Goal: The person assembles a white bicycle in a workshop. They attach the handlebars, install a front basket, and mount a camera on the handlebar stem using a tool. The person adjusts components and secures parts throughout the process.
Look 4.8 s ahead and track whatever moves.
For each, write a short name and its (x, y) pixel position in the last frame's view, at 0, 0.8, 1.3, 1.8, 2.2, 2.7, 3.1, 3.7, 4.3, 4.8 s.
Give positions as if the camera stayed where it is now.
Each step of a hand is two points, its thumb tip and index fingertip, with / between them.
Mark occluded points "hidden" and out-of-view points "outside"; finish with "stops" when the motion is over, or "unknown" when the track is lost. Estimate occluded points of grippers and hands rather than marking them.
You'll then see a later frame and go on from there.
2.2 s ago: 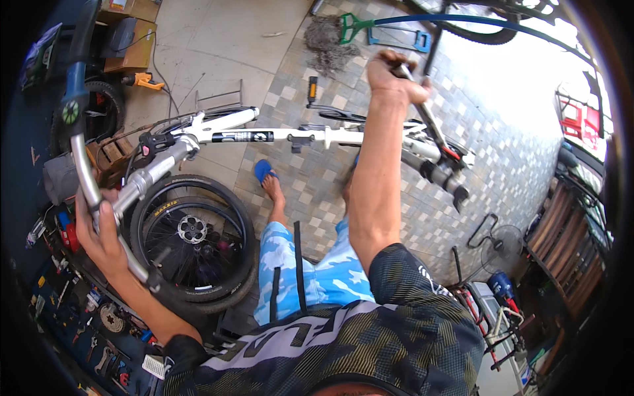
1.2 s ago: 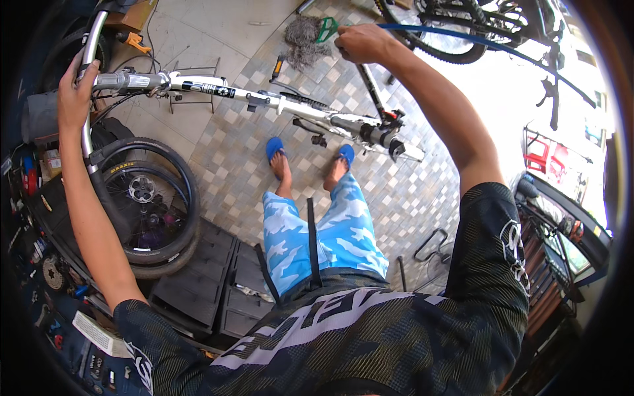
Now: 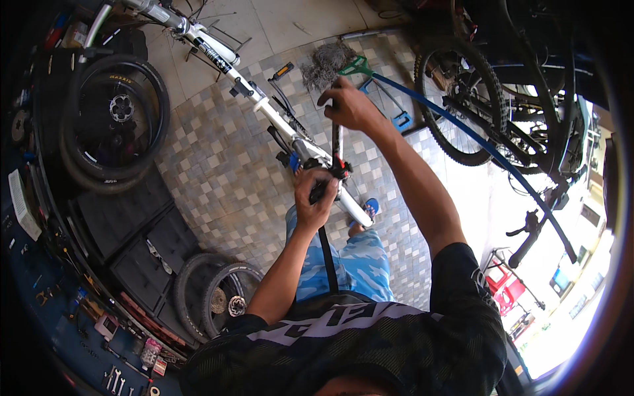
white folding bicycle: (263, 104) (256, 113) (262, 113) (273, 113) (280, 117) (285, 108) (281, 91) (269, 94) (250, 103) (248, 112)
worn black and silver metal bar with clamp: (338, 148) (319, 157) (328, 154) (331, 154) (332, 144) (342, 137) (344, 135) (352, 158) (328, 166) (313, 177)
left hand: (333, 178)/(331, 181) (288, 184)/(302, 191) (291, 178)/(310, 190) (289, 179)/(306, 191) (297, 164)/(314, 173) (310, 150)/(325, 157) (295, 160)/(306, 155) (112, 75)/(73, 62) (78, 103)/(55, 87) (297, 153)/(283, 146)
right hand: (330, 110)/(321, 101) (314, 124)/(310, 119) (323, 109)/(320, 102) (322, 117)/(324, 112) (314, 101)/(325, 95) (328, 96)/(334, 91) (329, 98)/(329, 83) (337, 118)/(337, 107) (317, 123)/(318, 115) (299, 138)/(301, 126)

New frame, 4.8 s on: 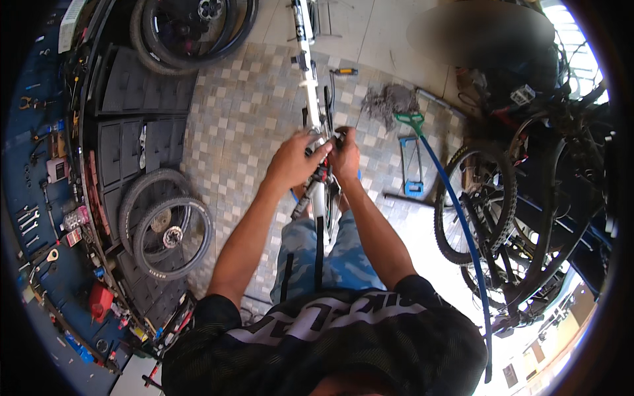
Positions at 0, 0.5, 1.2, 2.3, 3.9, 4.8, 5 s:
white folding bicycle: (310, 89) (327, 92) stops
worn black and silver metal bar with clamp: (320, 175) (340, 174) (343, 176) (362, 153) (365, 206) (329, 204) (319, 198)
left hand: (326, 146)/(318, 134) (336, 140)/(329, 140) (323, 136)/(323, 133) (344, 197)/(336, 194) (315, 183)/(317, 191) (308, 201)/(306, 191) (291, 199)/(289, 185)
right hand: (332, 139)/(340, 131) (354, 135)/(361, 129) (355, 138)/(360, 133) (377, 119)/(382, 123) (384, 208)/(389, 208) (359, 228)/(360, 215) (351, 221)/(352, 208)

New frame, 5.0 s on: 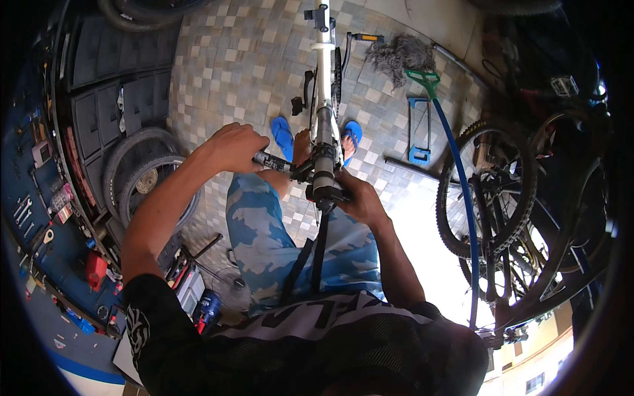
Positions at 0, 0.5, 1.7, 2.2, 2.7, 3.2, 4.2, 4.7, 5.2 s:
white folding bicycle: (323, 57) (323, 57) (310, 39) (300, 43) (315, 45) (316, 47) (327, 58) (327, 64) (341, 82)
worn black and silver metal bar with clamp: (295, 170) (333, 191) (324, 121) (323, 127) (350, 137) (342, 145) (357, 176) (356, 183) (362, 199)
left hand: (259, 171)/(258, 153) (280, 186)/(273, 173) (340, 170)/(329, 158) (336, 175)/(331, 180) (359, 185)/(347, 193) (348, 188)/(337, 195) (336, 208)/(330, 210) (335, 214)/(334, 212) (339, 226)/(339, 218)
right hand: (334, 199)/(337, 183) (387, 190)/(368, 195) (300, 47)/(328, 65) (308, 56)/(323, 75) (343, 68)/(357, 93) (333, 80)/(349, 99) (394, 128)/(391, 144) (392, 141)/(391, 155) (404, 159)/(397, 176)

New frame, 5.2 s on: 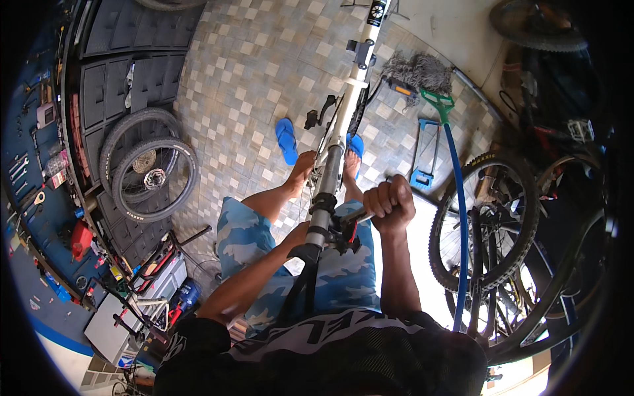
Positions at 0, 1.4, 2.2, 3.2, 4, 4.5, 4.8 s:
white folding bicycle: (352, 91) (358, 101) (366, 109) (359, 119) (367, 115) (359, 103) (355, 94)
worn black and silver metal bar with clamp: (355, 218) (362, 222) (353, 227) (361, 211) (374, 210) (300, 168) (279, 189)
left hand: (327, 241)/(329, 233) (307, 247)/(314, 235) (399, 205)/(388, 206) (289, 161)/(295, 158) (306, 181)/(314, 173) (308, 203)/(304, 199) (336, 229)/(337, 217)
right hand: (405, 185)/(395, 200) (325, 230)/(324, 227) (304, 230)/(303, 234) (378, 231)/(385, 213) (435, 228)/(422, 229) (282, 78)/(284, 99) (207, 143)/(229, 146)

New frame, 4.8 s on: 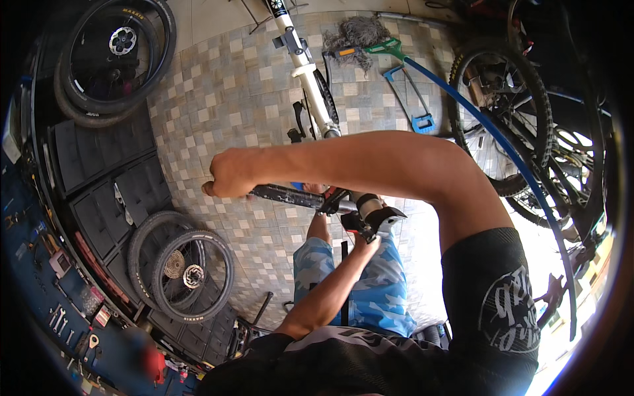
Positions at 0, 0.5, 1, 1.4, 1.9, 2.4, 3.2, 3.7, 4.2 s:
white folding bicycle: (306, 75) (308, 81) (305, 80) (308, 75) (304, 70) (320, 65) (328, 63) (306, 65) (306, 65)
worn black and silver metal bar with clamp: (297, 198) (292, 194) (290, 205) (323, 215) (367, 164) (372, 155) (364, 156) (290, 168) (304, 187)
left hand: (378, 208)/(372, 198) (249, 177)/(234, 142) (268, 222)/(248, 213) (301, 238)/(291, 232) (417, 172)/(407, 161) (308, 101)/(297, 104) (290, 147)/(283, 131) (324, 213)/(316, 203) (254, 173)/(237, 150)
right hand: (204, 193)/(227, 188) (422, 141)/(407, 137) (387, 195)/(365, 205) (413, 166)/(396, 186) (253, 140)/(278, 138) (459, 173)/(444, 159) (435, 163)/(414, 172) (229, 109)/(247, 121) (437, 125)/(422, 120)

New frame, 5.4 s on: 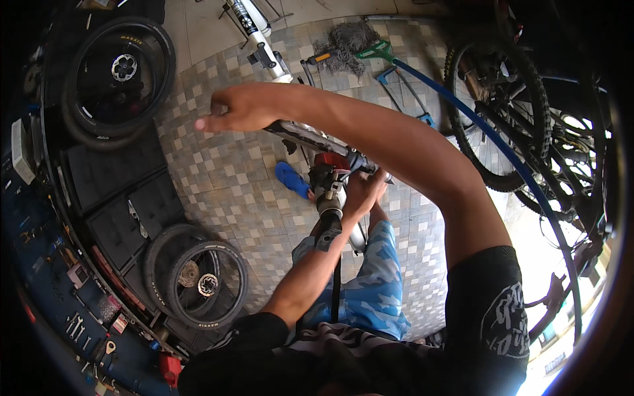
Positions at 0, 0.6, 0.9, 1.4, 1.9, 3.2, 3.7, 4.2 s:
white folding bicycle: (282, 77) (285, 85) (284, 86) (273, 92) (276, 97) (271, 95) (301, 89) (282, 105)
worn black and silver metal bar with clamp: (317, 142) (351, 161) (344, 152) (288, 206) (299, 205) (325, 152) (381, 135) (349, 124)
left hand: (384, 175)/(377, 164) (314, 161)/(282, 148) (292, 166)/(285, 158) (361, 209)/(368, 196) (255, 183)/(248, 157) (385, 180)/(383, 175) (383, 196)/(381, 190) (224, 276)/(224, 274)
right hand: (198, 127)/(225, 110) (414, 172)/(400, 173) (428, 147)/(414, 158) (210, 196)/(237, 207) (436, 148)/(416, 138) (313, 96)/(324, 88) (386, 171)/(398, 157) (361, 165)/(387, 139)

